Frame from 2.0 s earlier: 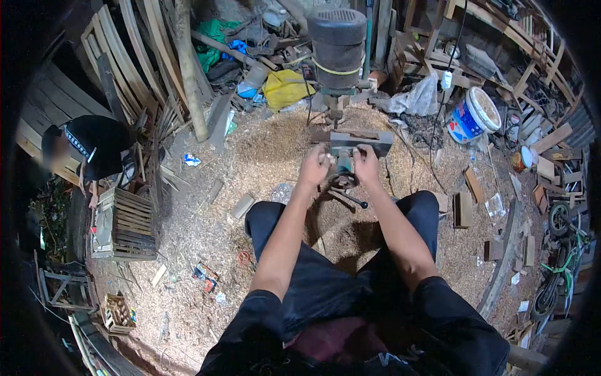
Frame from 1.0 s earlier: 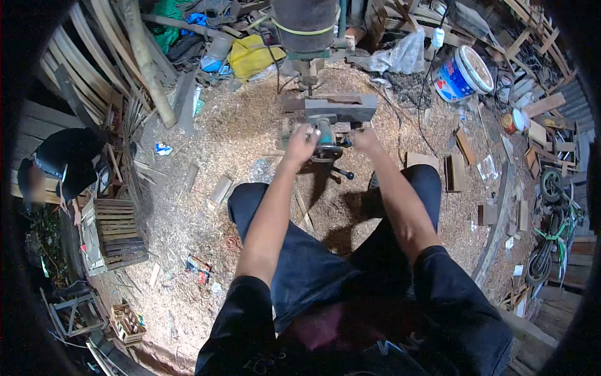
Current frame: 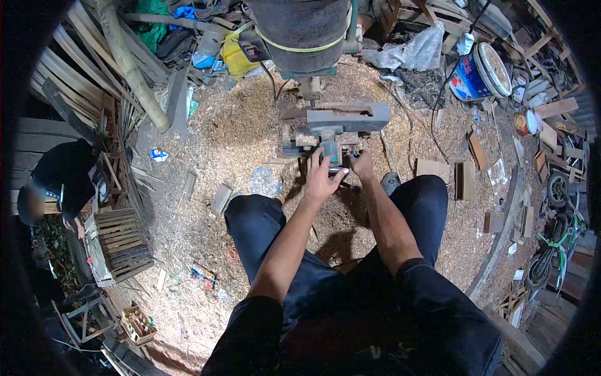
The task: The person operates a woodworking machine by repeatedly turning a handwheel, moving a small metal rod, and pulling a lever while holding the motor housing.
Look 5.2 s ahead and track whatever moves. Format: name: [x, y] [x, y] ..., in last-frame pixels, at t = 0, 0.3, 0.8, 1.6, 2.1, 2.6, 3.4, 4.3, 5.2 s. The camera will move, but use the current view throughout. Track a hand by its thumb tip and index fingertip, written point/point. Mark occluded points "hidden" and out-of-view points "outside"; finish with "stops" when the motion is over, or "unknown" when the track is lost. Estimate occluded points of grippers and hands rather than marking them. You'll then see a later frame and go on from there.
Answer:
left hand: [344, 171]/[331, 154] [345, 173]/[332, 158] [345, 171]/[334, 159] [343, 158]/[338, 147] stops
right hand: [347, 152]/[357, 155] [348, 150]/[359, 151] [380, 146]/[367, 154] [367, 151]/[353, 155] [358, 156]/[347, 158] [351, 153]/[350, 159] [346, 153]/[360, 155] [361, 161]/[360, 161] [383, 153]/[373, 151]

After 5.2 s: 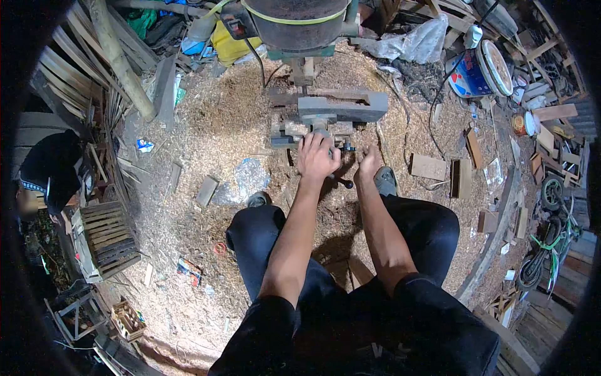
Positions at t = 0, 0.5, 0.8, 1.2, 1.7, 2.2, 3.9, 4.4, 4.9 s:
long teal feed lever: [353, 11] [353, 11] [353, 11] [353, 11] [353, 11] [353, 11] hidden outside outside
left hand: [334, 148]/[329, 142] [333, 148]/[329, 143] [332, 148]/[329, 143] [332, 147]/[329, 143] [334, 148]/[328, 143] [319, 133]/[321, 130] unknown
right hand: [379, 146]/[368, 144] [378, 149]/[369, 149] [372, 148]/[362, 150] [353, 145]/[344, 149] [346, 147]/[346, 151] [359, 137]/[372, 139] unknown

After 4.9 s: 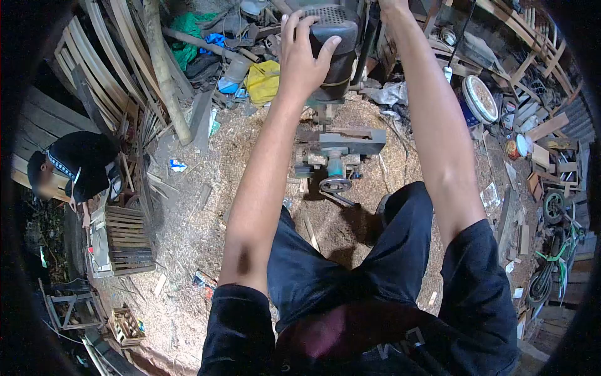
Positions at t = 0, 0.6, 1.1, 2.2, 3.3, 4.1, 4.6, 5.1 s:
long teal feed lever: [367, 33] [374, 58] [378, 57] [379, 68] [366, 132] [359, 48] stops
left hand: [337, 42]/[316, 20] [336, 44]/[317, 21] [341, 58]/[319, 25] [344, 61]/[321, 30] [340, 68]/[316, 40] [336, 62]/[305, 30] [327, 190]/[322, 176] [324, 189]/[322, 177]
right hand: outside outside/[381, 13] outside/[378, 9] [390, 30]/[380, 45] [376, 184]/[373, 188] [374, 41]/[373, 42] [353, 199]/[359, 202] [351, 204]/[356, 206]

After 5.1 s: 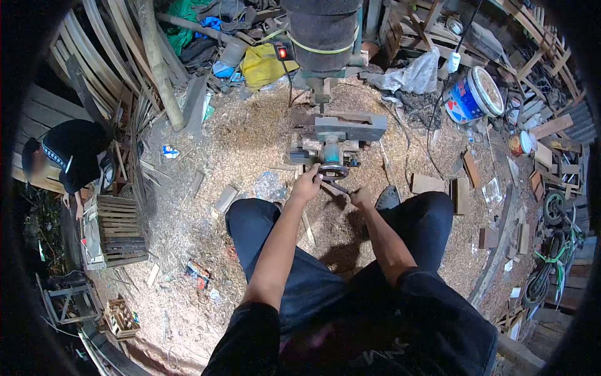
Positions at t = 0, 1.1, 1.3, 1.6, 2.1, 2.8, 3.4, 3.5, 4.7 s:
long teal feed lever: [360, 26] outside [364, 1] [369, 9] [380, 27] [389, 69] [368, 114] [369, 103] [363, 28]
left hand: [320, 176]/[318, 164] outside outside outside [334, 25]/outside [335, 67]/[314, 25] [289, 109]/[279, 92] [285, 99]/[272, 83] [308, 152]/[306, 147]
right hand: [349, 193]/[354, 196] outside outside outside outside [403, 52]/[396, 75] [379, 169]/[376, 175] [392, 130]/[380, 136] [356, 179]/[363, 184]

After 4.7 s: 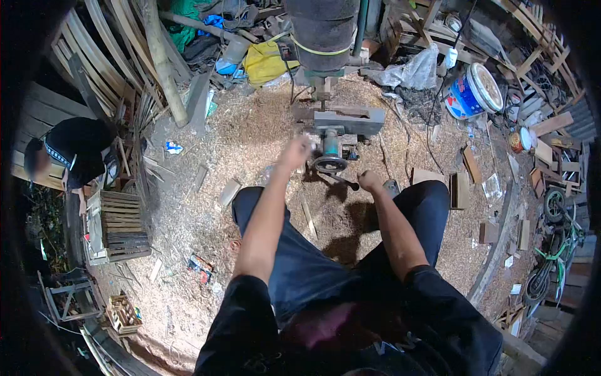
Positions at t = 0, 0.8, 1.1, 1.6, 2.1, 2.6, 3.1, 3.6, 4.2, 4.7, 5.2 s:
left hand: [310, 145]/[308, 140] [323, 163]/[323, 154] stops
right hand: [357, 172]/[364, 177] [344, 180]/[352, 189] [347, 175]/[355, 189] [347, 171]/[354, 183] [348, 170]/[356, 185] [347, 164]/[349, 177] [353, 165]/[353, 179] [353, 166]/[350, 184] [346, 163]/[350, 176] [352, 162]/[350, 179] [353, 166]/[352, 182]

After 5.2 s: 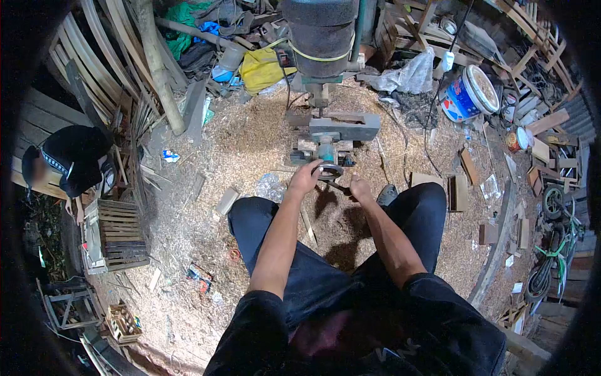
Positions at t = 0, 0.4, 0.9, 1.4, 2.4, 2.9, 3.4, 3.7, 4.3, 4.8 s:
long teal feed lever: [360, 30] [360, 30] [362, 8] [365, 19] [366, 20] [372, 27] [376, 38] [379, 43] [381, 64] [383, 87]
left hand: [319, 170]/[320, 161] [311, 153]/[310, 149] [333, 9]/outside [329, 11]/outside [280, 46]/[268, 36] [327, 27]/outside [340, 64]/[320, 19] [336, 72]/[316, 26] [326, 102]/[306, 67] [315, 130]/[299, 102]
right hand: [352, 173]/[352, 188] [362, 142]/[361, 155] outside outside outside outside outside/[382, 9] outside/[385, 16] [398, 24]/[392, 49] [399, 74]/[388, 86]

